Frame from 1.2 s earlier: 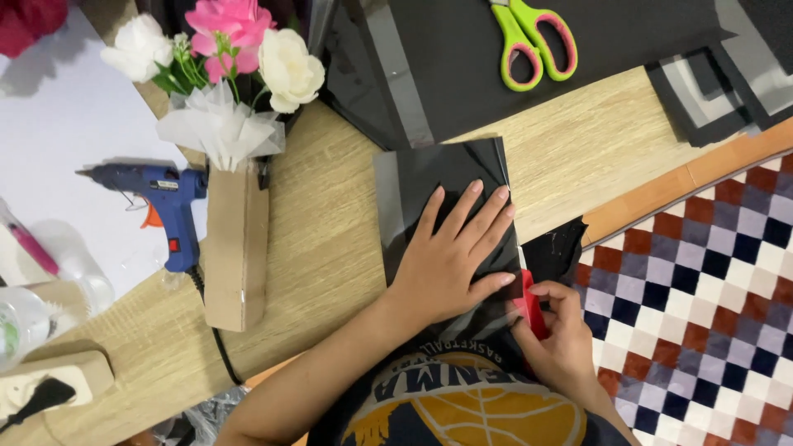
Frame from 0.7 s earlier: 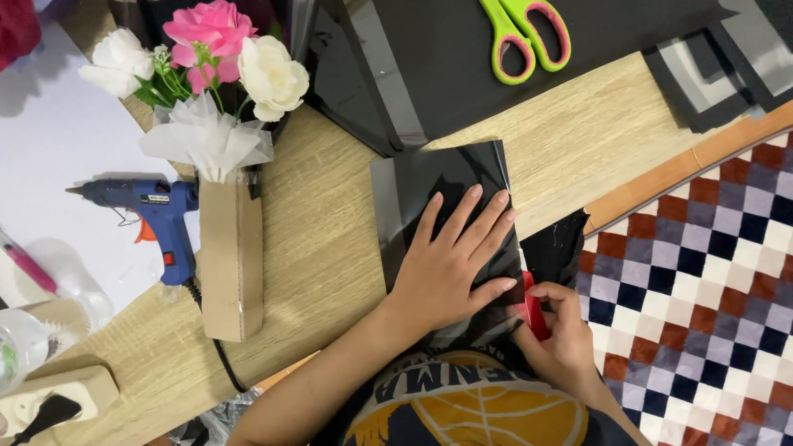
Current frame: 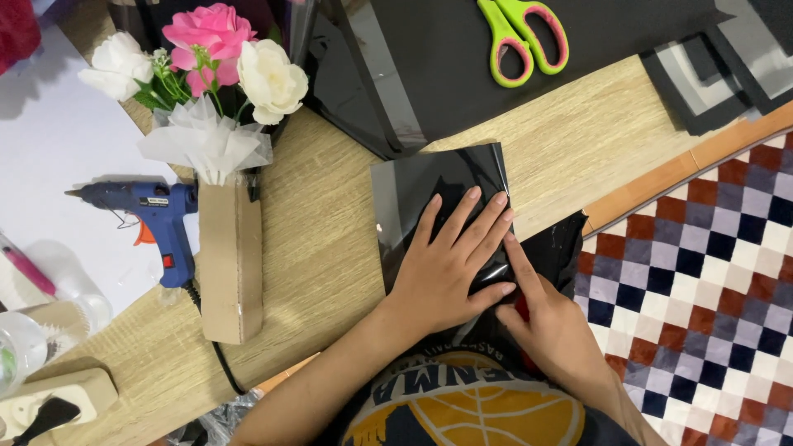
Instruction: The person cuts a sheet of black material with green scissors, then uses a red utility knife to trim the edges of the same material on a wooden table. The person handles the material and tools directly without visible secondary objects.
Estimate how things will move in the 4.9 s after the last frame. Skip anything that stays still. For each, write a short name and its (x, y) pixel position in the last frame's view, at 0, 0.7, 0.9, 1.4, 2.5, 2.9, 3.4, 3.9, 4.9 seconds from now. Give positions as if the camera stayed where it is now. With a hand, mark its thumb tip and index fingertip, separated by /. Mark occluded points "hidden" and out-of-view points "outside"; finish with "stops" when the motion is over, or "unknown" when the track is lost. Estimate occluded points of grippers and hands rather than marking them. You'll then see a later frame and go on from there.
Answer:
folded black wrapping sheet: (446, 240) (444, 245) (448, 247) (450, 249) (449, 247) (448, 248) (445, 248) (442, 260) (445, 273)
red utility knife: (522, 305) (517, 302) hidden hidden (517, 285) (519, 287) stops
left hand: (517, 286)/(513, 212) (521, 270)/(502, 207) (486, 245)/(494, 198) (495, 255)/(500, 194) (492, 230)/(504, 176) (496, 233)/(503, 177) (498, 234)/(503, 178) (505, 253)/(504, 192) (500, 275)/(511, 216)
right hand: (506, 307)/(508, 236) (509, 311)/(510, 235) (502, 311)/(512, 236) (506, 312)/(510, 237) (507, 304)/(546, 240) (506, 302)/(529, 262) (509, 299)/(536, 265) stops

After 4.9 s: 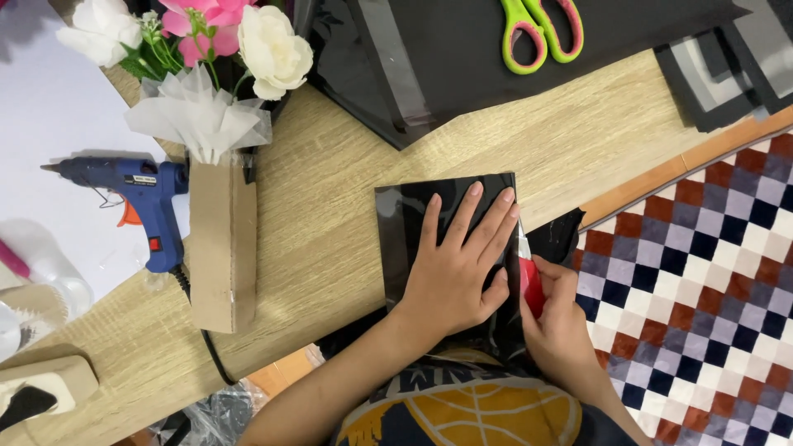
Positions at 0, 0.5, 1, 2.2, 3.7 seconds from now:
folded black wrapping sheet: (449, 266) (449, 266) (449, 267) (451, 253) outside
red utility knife: (530, 281) (531, 273) (530, 278) (691, 49) (578, 54)
left hand: (505, 269)/(519, 209) (504, 266)/(519, 206) (503, 269)/(518, 208) (525, 269)/(520, 199) (392, 128)/(388, 73)
right hand: (519, 299)/(540, 264) (517, 289)/(541, 258) (520, 299)/(544, 265) (674, 65)/(693, 51) outside

